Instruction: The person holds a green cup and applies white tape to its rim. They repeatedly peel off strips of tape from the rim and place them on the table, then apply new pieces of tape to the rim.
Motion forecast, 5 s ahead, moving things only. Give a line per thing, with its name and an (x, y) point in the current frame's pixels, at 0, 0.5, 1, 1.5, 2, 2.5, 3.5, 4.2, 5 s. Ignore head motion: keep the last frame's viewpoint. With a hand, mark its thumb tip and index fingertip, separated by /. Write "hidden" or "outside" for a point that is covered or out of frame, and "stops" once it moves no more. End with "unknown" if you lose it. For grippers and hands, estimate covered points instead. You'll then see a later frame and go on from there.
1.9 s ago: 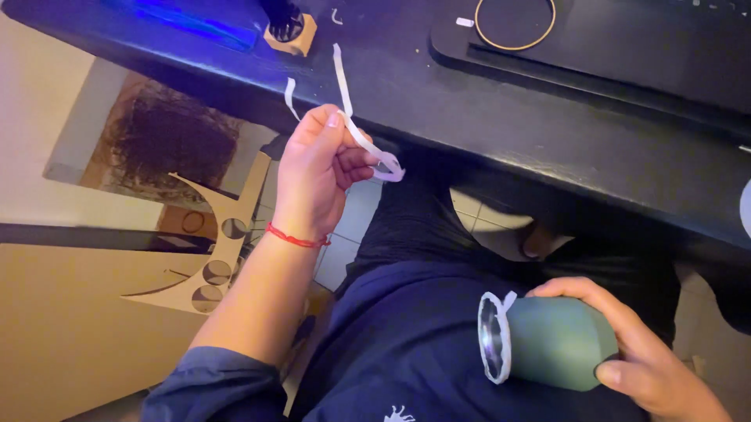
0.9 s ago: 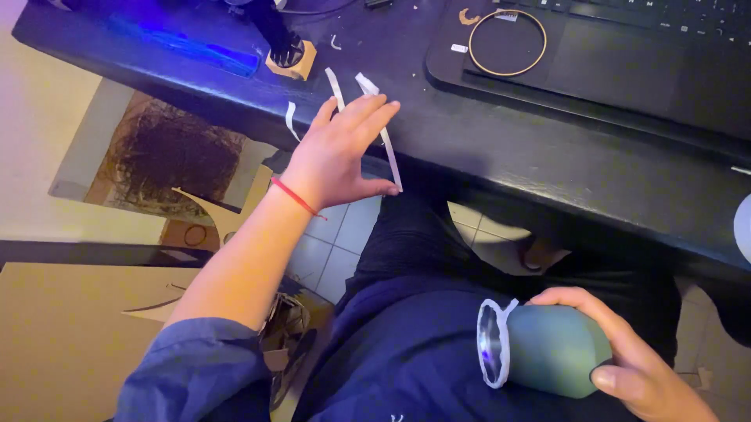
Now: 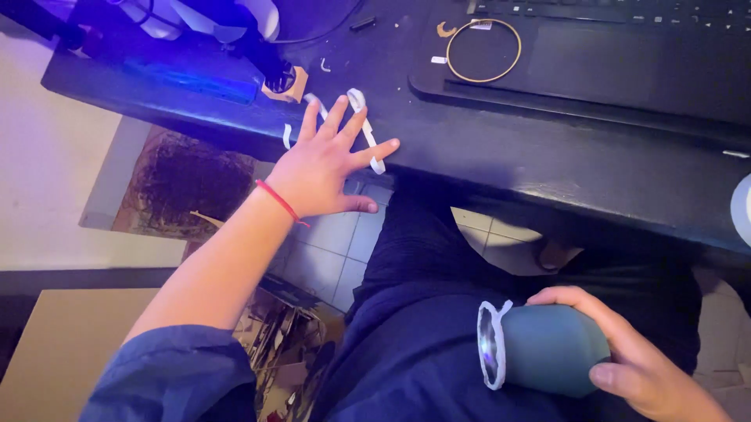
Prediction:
green cup with steel interior: (544, 348) (546, 329) (549, 332) (523, 324) (534, 310) (559, 312) (570, 316) (574, 320) (629, 332)
thin twisted white tape strip: (502, 311) (513, 286) (518, 289) (488, 283) (455, 316) (474, 330) hidden (492, 271) (578, 243)
left hand: (379, 213)/(398, 143) (320, 179)/(322, 156) (346, 247)/(360, 258) (468, 311)/(491, 272) (450, 316)/(452, 320) (374, 280)/(402, 276) (549, 364)/(549, 338) (553, 365)/(551, 346) (538, 325)/(547, 332)
right hand: (582, 368)/(529, 302) (588, 351)/(541, 287) (594, 359)/(548, 290) (557, 343)/(525, 283) (559, 353)/(550, 277) (557, 356)/(596, 315) (549, 371)/(624, 296) (543, 358)/(630, 321) (620, 351)/(667, 395)

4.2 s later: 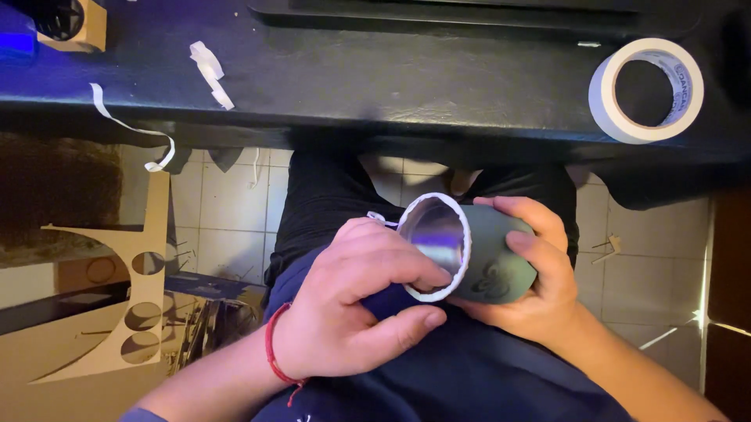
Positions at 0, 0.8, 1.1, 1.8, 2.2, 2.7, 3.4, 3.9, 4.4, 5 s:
green cup with steel interior: (467, 251) (513, 251) (527, 272) (523, 264) (511, 262) (485, 260) (482, 265) (478, 266) (469, 255) (470, 216)
thin twisted white tape strip: (383, 220) (456, 172) (465, 182) (437, 190) (427, 195) hidden hidden hidden hidden (407, 253)
left hand: (442, 312)/(440, 290) (425, 272)/(432, 278) (452, 319)/(469, 290) (467, 310)/(465, 323) (451, 316)/(459, 310) (445, 282)/(437, 292) (429, 279)/(432, 286) (419, 293)/(423, 297) (418, 271)/(426, 261) (345, 287)/(358, 286)
right hand: (448, 294)/(513, 241) (508, 272)/(549, 304) (527, 297)/(574, 331) (551, 298)/(588, 306) (524, 285)/(562, 300) (473, 312)/(521, 240) (471, 315)/(504, 236) (470, 318)/(503, 235) (477, 302)/(476, 213) (519, 195)/(458, 217)

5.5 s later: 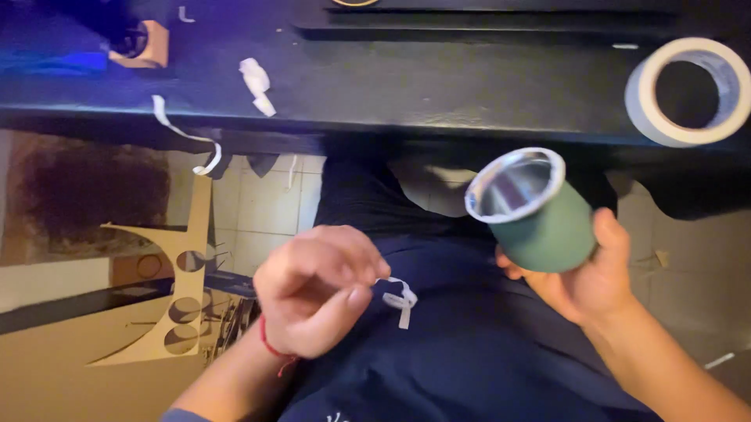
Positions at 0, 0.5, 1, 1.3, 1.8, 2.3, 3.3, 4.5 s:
green cup with steel interior: (534, 212) (545, 217) (540, 219) (562, 228) (642, 237) (631, 234) (704, 212) (520, 251)
left hand: (362, 285)/(348, 282) (389, 338)/(383, 335) (350, 207)/(357, 198) (410, 203)/(420, 212) outside outside outside (446, 230)/(477, 212)
right hand: (602, 212)/(512, 211) (618, 236)/(523, 201) (609, 242)/(552, 197) (632, 251)/(561, 201) (725, 279)/(631, 212) (673, 258)/(623, 218) outside/(687, 193) (570, 284)/(519, 194)

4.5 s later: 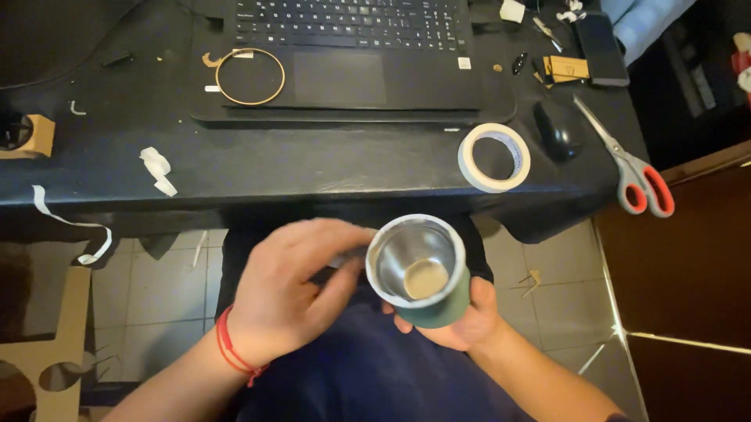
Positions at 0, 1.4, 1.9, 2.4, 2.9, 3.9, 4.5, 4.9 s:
green cup with steel interior: (419, 271) (383, 276) (385, 281) (386, 280) (381, 287) (389, 313) (387, 318) (382, 315)
left hand: (358, 259)/(378, 241) (333, 306)/(329, 302) (343, 310)/(332, 304) (341, 303)/(331, 295) (327, 302)/(324, 306) (338, 316)/(349, 298) (336, 319)/(338, 308) (321, 299)/(323, 305)
right hand: (454, 286)/(412, 228) (394, 335)/(402, 244) (381, 344)/(409, 255) (378, 336)/(409, 259) (377, 345)/(399, 262) (407, 348)/(383, 273) (404, 349)/(381, 277) (390, 358)/(379, 280)

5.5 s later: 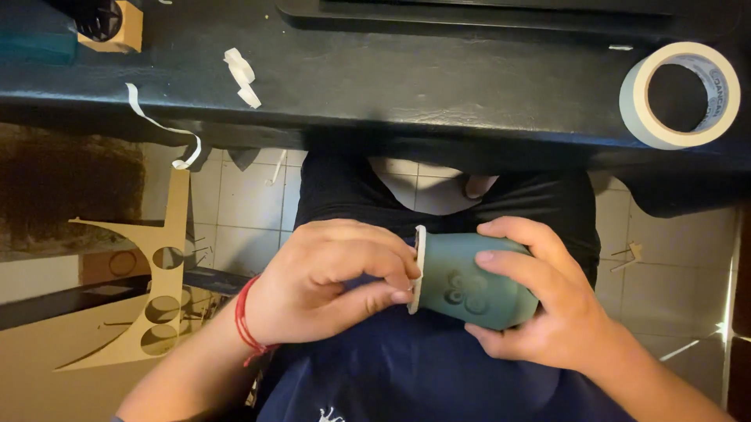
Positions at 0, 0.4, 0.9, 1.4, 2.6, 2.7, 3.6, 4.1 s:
green cup with steel interior: (474, 278) (467, 277) (472, 290) (512, 302) (527, 208) (534, 200) (541, 253) (565, 231)
long white tape strip: hidden (396, 245) (387, 216) (386, 316) (419, 223) (426, 221) (427, 262) (444, 256)
left hand: (408, 293)/(404, 293) (384, 230)/(381, 234) (353, 165)/(346, 179) (330, 217)/(342, 176) (381, 241)/(389, 253) (382, 243)/(389, 256) (450, 310)/(447, 246) (426, 265)/(420, 270)
right hand: (467, 324)/(483, 257) (465, 316)/(471, 265) (478, 328)/(493, 283) (571, 344)/(537, 240) (553, 256)/(561, 186) (558, 251)/(577, 183) (527, 306)/(622, 261) (529, 282)/(653, 258)

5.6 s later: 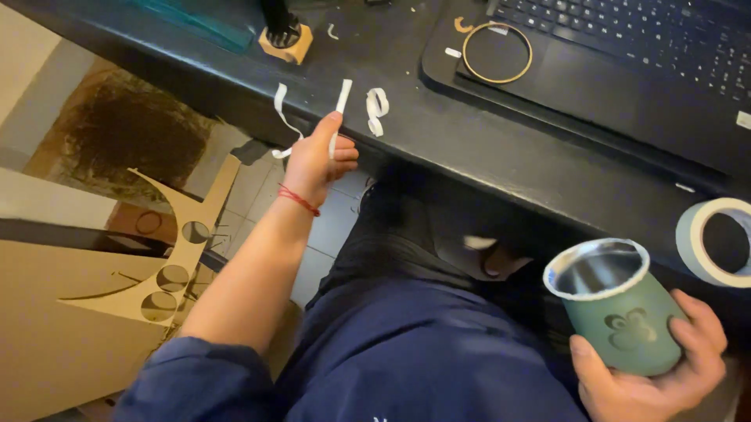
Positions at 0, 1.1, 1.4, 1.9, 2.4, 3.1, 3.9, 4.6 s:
green cup with steel interior: (617, 307) (576, 326) (565, 339) (564, 338) (555, 309) (551, 310) (570, 311) (553, 326)
long white tape strip: (338, 117) (353, 136) stops
left hand: (337, 113)/(335, 145) (536, 277)/(552, 264) (546, 274)/(539, 292) (551, 291)/(508, 297) (545, 348)/(551, 316) (517, 315)/(528, 306) (526, 310)/(541, 302) (541, 303)/(540, 294)
right hand: (581, 334)/(678, 327) (617, 392)/(615, 299) (620, 387)/(589, 300) (626, 368)/(571, 303) (626, 333)/(546, 275) (631, 341)/(548, 283) (572, 374)/(610, 297) (585, 364)/(563, 294)

